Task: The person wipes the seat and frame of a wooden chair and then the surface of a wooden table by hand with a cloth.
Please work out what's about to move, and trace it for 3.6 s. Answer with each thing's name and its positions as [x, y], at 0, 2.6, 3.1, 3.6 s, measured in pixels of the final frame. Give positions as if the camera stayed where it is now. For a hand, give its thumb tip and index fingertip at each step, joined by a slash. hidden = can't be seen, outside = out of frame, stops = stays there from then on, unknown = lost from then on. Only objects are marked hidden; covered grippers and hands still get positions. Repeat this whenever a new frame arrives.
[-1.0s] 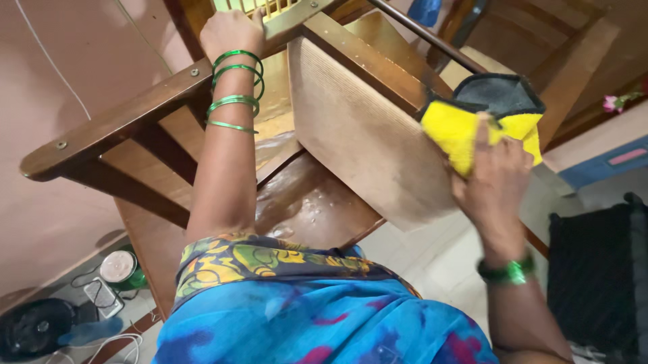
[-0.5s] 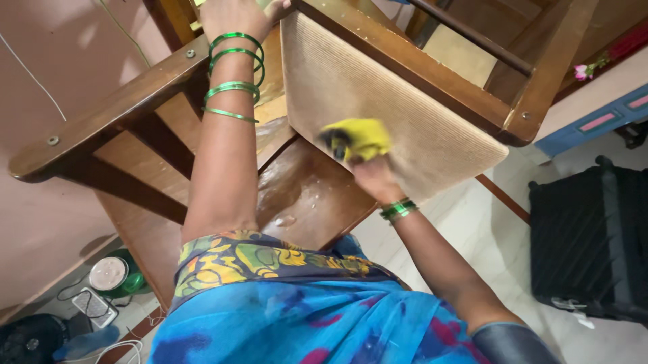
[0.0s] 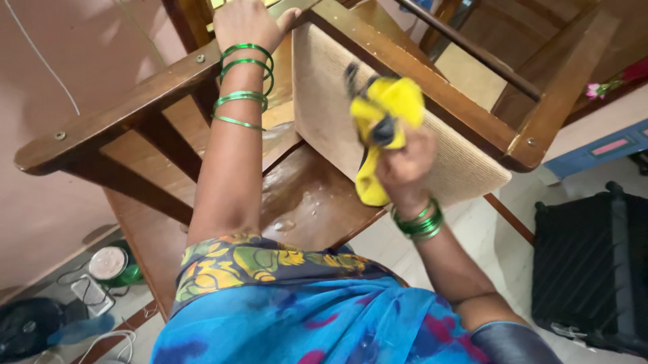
yellow and grey cleaning cloth: [385, 123] [385, 207] [337, 185] [240, 224]
wooden chair with beige seat: [344, 93] hidden [330, 107] [331, 112]
right hand: [386, 144]/[376, 135] [364, 208]/[368, 193] [326, 201]/[333, 173] [235, 255]/[230, 234]

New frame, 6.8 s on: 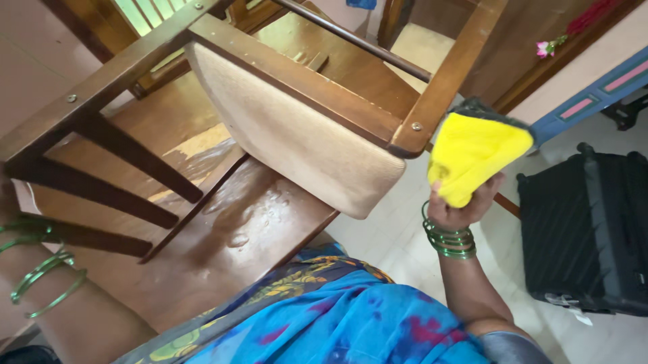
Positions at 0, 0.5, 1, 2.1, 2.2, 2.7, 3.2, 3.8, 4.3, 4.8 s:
yellow and grey cleaning cloth: [476, 150] [377, 196] [291, 171] [278, 191] [268, 132] [269, 145] [265, 178] [244, 146] [204, 101] [272, 196]
wooden chair with beige seat: [263, 119] [267, 118] [267, 112] [242, 108] [240, 112] [240, 115] [253, 115] [275, 117] [255, 111] [232, 127]
left hand: outside/[14, 179] outside outside outside outside outside outside outside outside outside
right hand: [436, 187]/[470, 170] [338, 206]/[338, 200] [308, 183]/[298, 172] [291, 187]/[292, 173] [292, 152]/[281, 133] [253, 148]/[252, 142] [253, 184]/[249, 179] [239, 161]/[241, 159] [224, 113]/[211, 98] [273, 190]/[275, 186]

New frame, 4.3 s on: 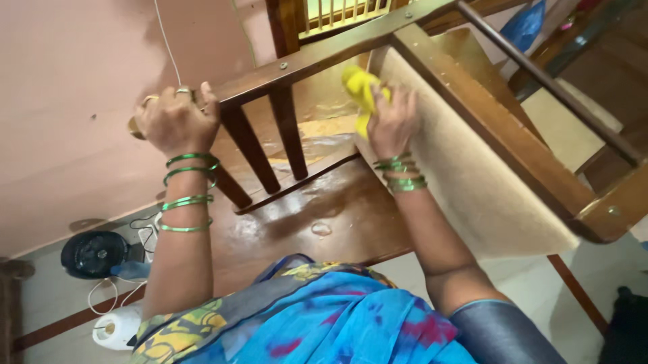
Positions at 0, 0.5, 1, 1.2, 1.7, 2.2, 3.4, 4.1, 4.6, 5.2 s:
yellow and grey cleaning cloth: [364, 96] [365, 198] [491, 177] [488, 166] [489, 157] [433, 187] [352, 173] [345, 69] [365, 87] [348, 113]
wooden chair with beige seat: [420, 126] [402, 136] [394, 140] [401, 136] [405, 133] [400, 127] [404, 123] [397, 126] [406, 127] [409, 123]
left hand: [200, 88]/[191, 102] [212, 81]/[194, 97] [200, 67]/[188, 76] [265, 104]/[256, 95] [373, 182]/[370, 161] [422, 179]/[433, 152] [355, 147]/[346, 141] [361, 49]/[366, 43] [361, 89]/[373, 88] [353, 122]/[353, 126]
right hand: [377, 112]/[372, 95] [370, 193]/[371, 189] [523, 199]/[534, 183] [516, 180]/[534, 168] [506, 159]/[531, 158] [441, 182]/[451, 154] [446, 142]/[470, 75] [446, 146]/[473, 80] [444, 148]/[472, 76] [444, 144]/[473, 70]

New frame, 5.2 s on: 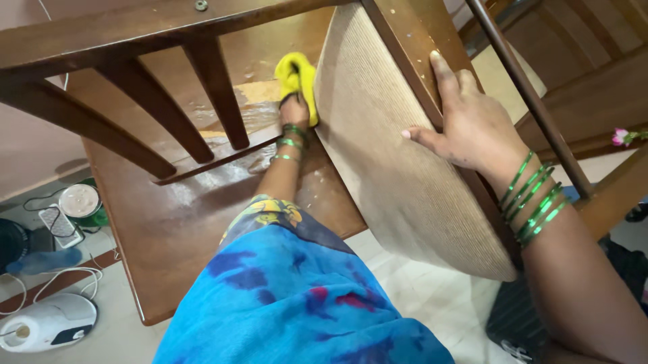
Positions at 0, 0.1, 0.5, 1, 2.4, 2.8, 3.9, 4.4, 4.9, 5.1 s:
yellow and grey cleaning cloth: [298, 83] [297, 108] [304, 132] [320, 158] [287, 153] [315, 175] [325, 169] [327, 161] [358, 234] [336, 154]
wooden chair with beige seat: [370, 111] [371, 111] [376, 107] [378, 114] [383, 109] [382, 110] [379, 114] [393, 110] [391, 111] [395, 106]
left hand: [304, 95]/[304, 99] [307, 117]/[305, 118] [314, 150]/[307, 142] [326, 155]/[315, 137] [304, 181]/[298, 171] [324, 196]/[317, 168] [316, 115]/[319, 115] [316, 130]/[331, 132] [330, 140]/[345, 144] [319, 119]/[331, 121]
right hand: [408, 138]/[443, 52] [409, 138]/[444, 50] [413, 136]/[449, 54] [417, 132]/[449, 50] [420, 129]/[450, 53] [418, 132]/[447, 54] [414, 129]/[443, 60] [414, 128]/[445, 54] [413, 128]/[440, 52] [414, 120]/[449, 50]

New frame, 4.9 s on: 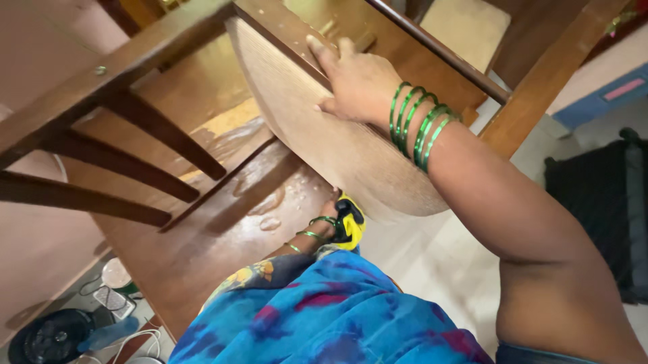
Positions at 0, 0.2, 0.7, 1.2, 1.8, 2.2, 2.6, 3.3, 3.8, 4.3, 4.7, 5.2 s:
yellow and grey cleaning cloth: [348, 222] [297, 156] [340, 31] [345, 84] [284, 53] [283, 57] [268, 49] [374, 136] [506, 157] [462, 190] [536, 157] [529, 158]
wooden chair with beige seat: [299, 101] [298, 96] [306, 112] [310, 113] [289, 104] [283, 112] [283, 114] [298, 108] [313, 101] [298, 102] [310, 110] [319, 109]
left hand: [291, 145]/[308, 144] [268, 130]/[283, 128] [274, 51]/[265, 11] [188, 52]/[143, 66] [193, 53]/[146, 60] [191, 52]/[147, 61] [192, 55]/[146, 60] [196, 58]/[143, 55] [193, 56]/[141, 50] [191, 53]/[150, 54] [175, 71]/[131, 75] [195, 65]/[135, 62]
right hand: [322, 109]/[314, 34] [319, 102]/[319, 30] [348, 25]/outside [329, 66]/[375, 68] [254, 25]/outside [273, 48]/[272, 32] [260, 24]/[254, 0] [364, 122]/[394, 86] [505, 116]/[514, 108] [468, 163]/[469, 139] [523, 158]/[506, 116] [503, 134]/[512, 95]

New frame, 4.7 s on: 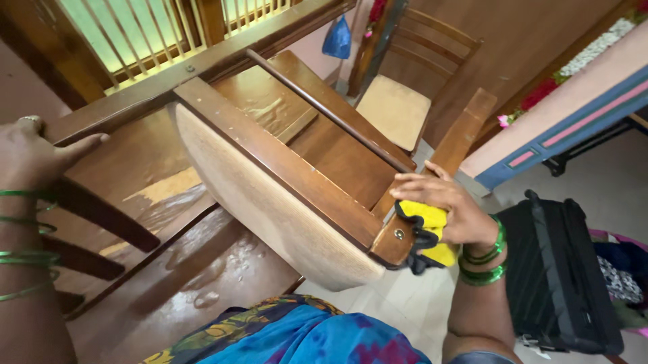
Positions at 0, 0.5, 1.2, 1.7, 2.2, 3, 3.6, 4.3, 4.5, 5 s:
yellow and grey cleaning cloth: [425, 235] [416, 238] [401, 245] [483, 129] [487, 115] [397, 189] [419, 241] [404, 291] [401, 299] [417, 281]
wooden chair with beige seat: [243, 180] [245, 184] [247, 181] [250, 181] [245, 184] [242, 179] [232, 185] [224, 183] [225, 185] [256, 182]
left hand: [94, 147]/[42, 151] [109, 147]/[41, 144] [117, 147]/[49, 151] [113, 147]/[50, 154] [106, 154]/[42, 161] [131, 138]/[68, 139] [134, 131]/[77, 137] [125, 148]/[65, 156] [112, 160]/[59, 162] [117, 176]/[62, 160]
right hand: [415, 235]/[399, 198] [395, 215]/[398, 182] [405, 243]/[407, 224] [488, 102]/[484, 100] [479, 83]/[493, 91] [436, 178]/[422, 178] [429, 194]/[417, 184] [416, 240]/[412, 213] [421, 247]/[418, 215] [438, 256]/[433, 228]

